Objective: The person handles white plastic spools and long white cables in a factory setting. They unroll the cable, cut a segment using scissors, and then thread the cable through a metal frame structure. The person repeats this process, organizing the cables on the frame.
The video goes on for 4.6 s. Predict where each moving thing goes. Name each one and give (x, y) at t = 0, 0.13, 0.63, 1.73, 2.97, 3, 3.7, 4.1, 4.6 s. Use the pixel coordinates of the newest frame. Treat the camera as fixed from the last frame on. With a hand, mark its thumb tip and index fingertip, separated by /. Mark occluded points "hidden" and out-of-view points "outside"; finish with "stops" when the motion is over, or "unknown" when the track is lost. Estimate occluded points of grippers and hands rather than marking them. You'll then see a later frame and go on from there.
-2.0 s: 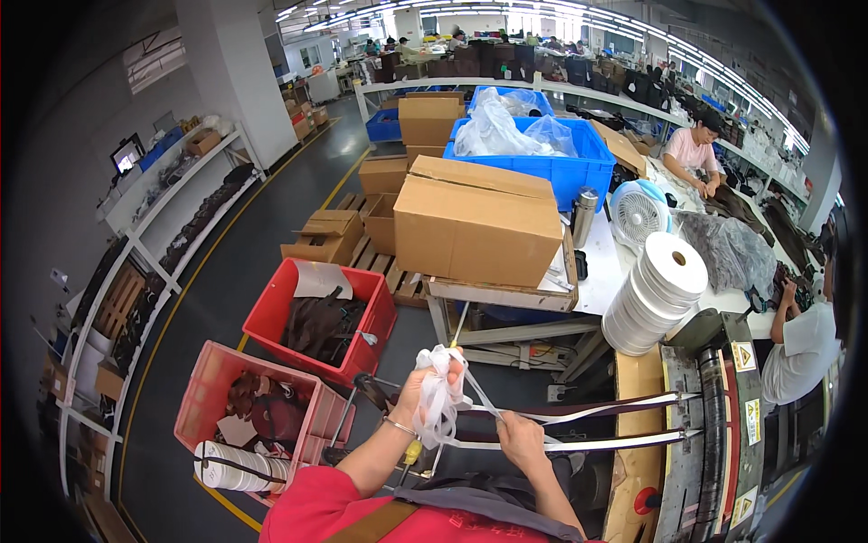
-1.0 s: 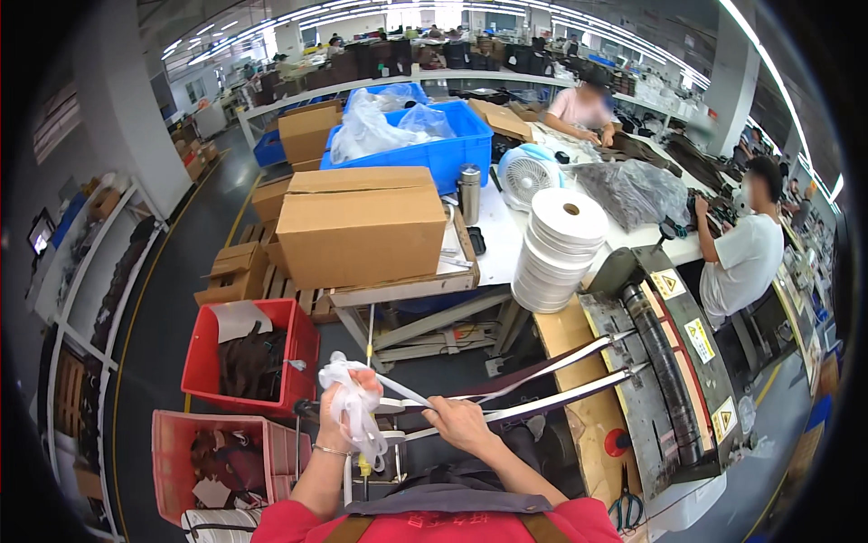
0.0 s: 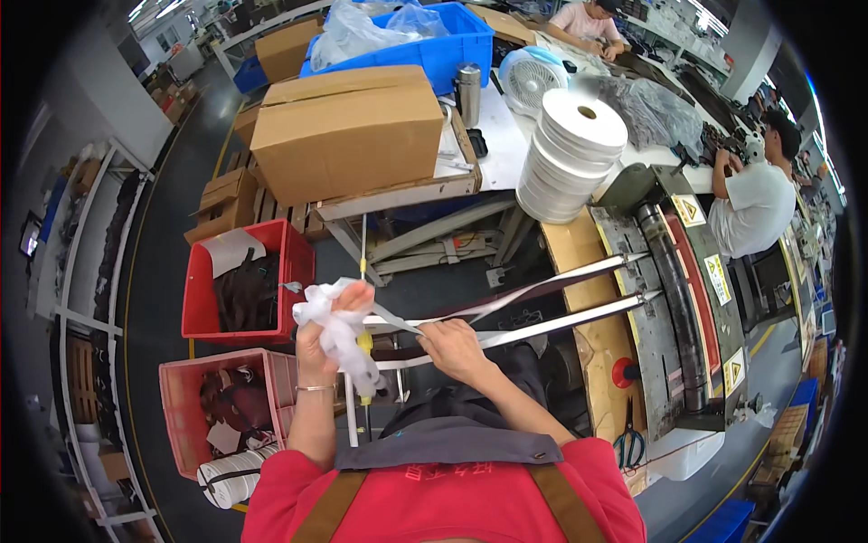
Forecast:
bundle of white tape strip: (339, 326) (371, 322) (354, 334) (354, 349) (394, 333) (389, 342) (345, 301) (391, 361) (340, 320)
left hand: (317, 308)/(348, 286) (378, 318)/(384, 302) (338, 320)/(352, 307) (344, 342)/(366, 333) (392, 336)/(398, 330) (397, 345)/(401, 341) (357, 311)/(360, 293) (404, 368)/(406, 366) (334, 301)/(359, 295)
right hand: (421, 340)/(425, 330) (415, 347)/(424, 343) (434, 333)/(434, 322) (435, 334)/(429, 298) (416, 353)/(424, 349) (416, 352)/(424, 348) (420, 348)/(424, 343) stops

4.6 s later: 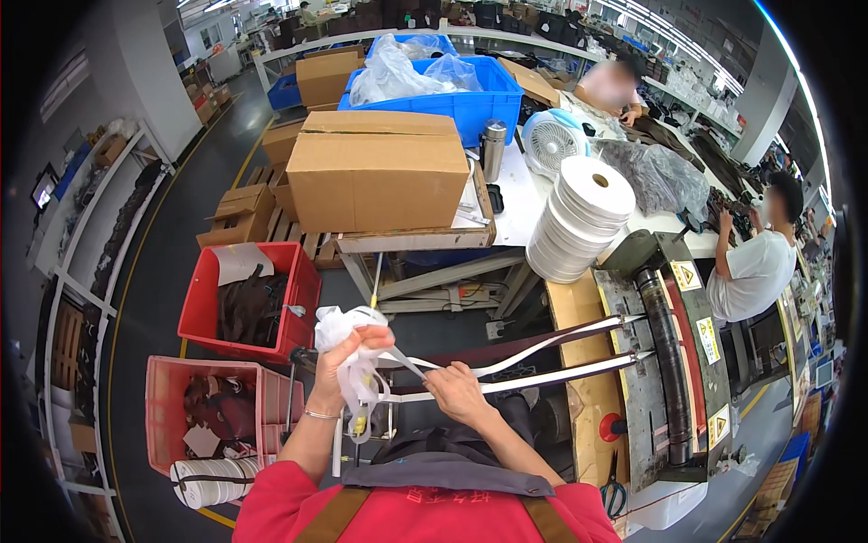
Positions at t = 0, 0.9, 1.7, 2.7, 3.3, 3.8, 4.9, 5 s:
bundle of white tape strip: (353, 348) (347, 364) (371, 375) (412, 377) (381, 355) (377, 388) (424, 357) (433, 385)
left hand: (350, 330)/(374, 328) (347, 355)/(367, 355) (383, 368)/(389, 373) (422, 392)/(415, 390) (403, 351)/(414, 347) (390, 388)/(394, 392) (430, 366)/(424, 355) (445, 386)/(437, 391)
right hand: (428, 383)/(430, 379) (437, 382)/(433, 372) (433, 382)/(432, 372) (427, 382)/(433, 373) (427, 393)/(435, 391) (421, 396)/(425, 373) (433, 398)/(435, 396) (437, 396)/(441, 396)

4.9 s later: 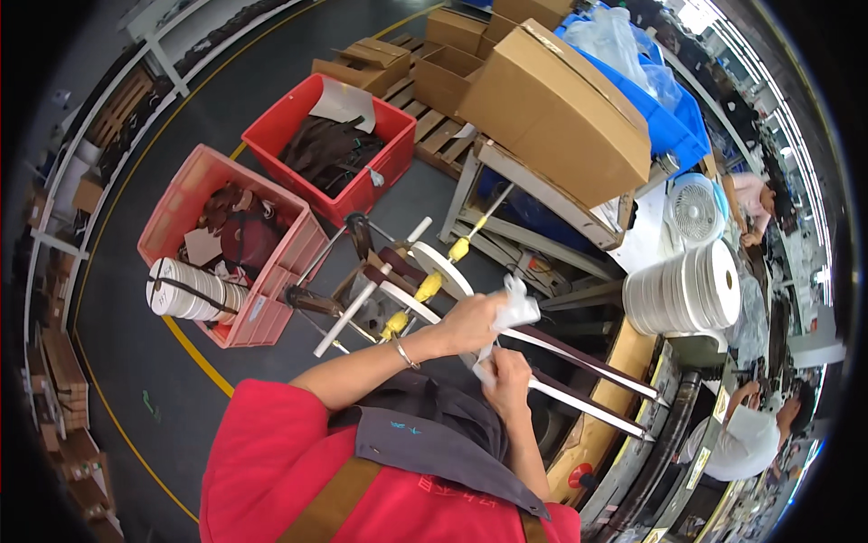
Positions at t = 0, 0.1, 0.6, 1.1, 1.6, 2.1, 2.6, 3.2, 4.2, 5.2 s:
bundle of white tape strip: (510, 312) (495, 341) (497, 298) (459, 345) (459, 358) (473, 359) (463, 329) (429, 308) (453, 384) (458, 340)
left hand: (511, 325)/(509, 310) (506, 350)/(489, 347) (509, 299)/(509, 301) (460, 366)/(479, 347) (462, 355)/(475, 354) outside outside (430, 299)/(438, 282) (448, 352)/(474, 343) (454, 332)/(451, 323)
right hand: (486, 354)/(490, 354) (495, 356)/(498, 358) (483, 347)/(484, 343) (480, 352)/(495, 327) (458, 373)/(461, 338) (490, 363)/(490, 335) (481, 340)/(484, 306) (443, 347)/(488, 305) (483, 326)/(486, 322) (489, 332)/(491, 329)

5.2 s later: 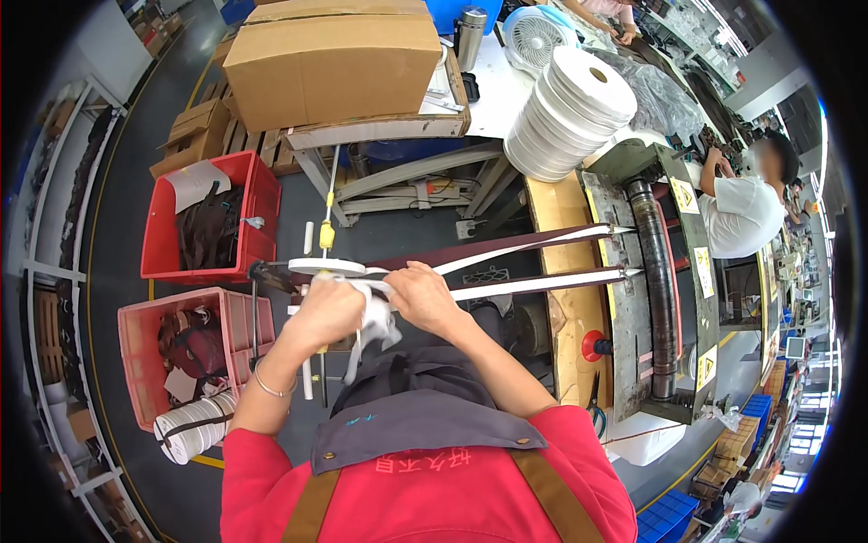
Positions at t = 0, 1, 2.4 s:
bundle of white tape strip: (369, 315) (326, 222) (290, 234)
left hand: (360, 311)/(353, 305) (331, 216)/(295, 170) (276, 222)/(297, 188)
right hand: (390, 289)/(391, 284) (375, 289)/(381, 251) (421, 268)/(427, 237)

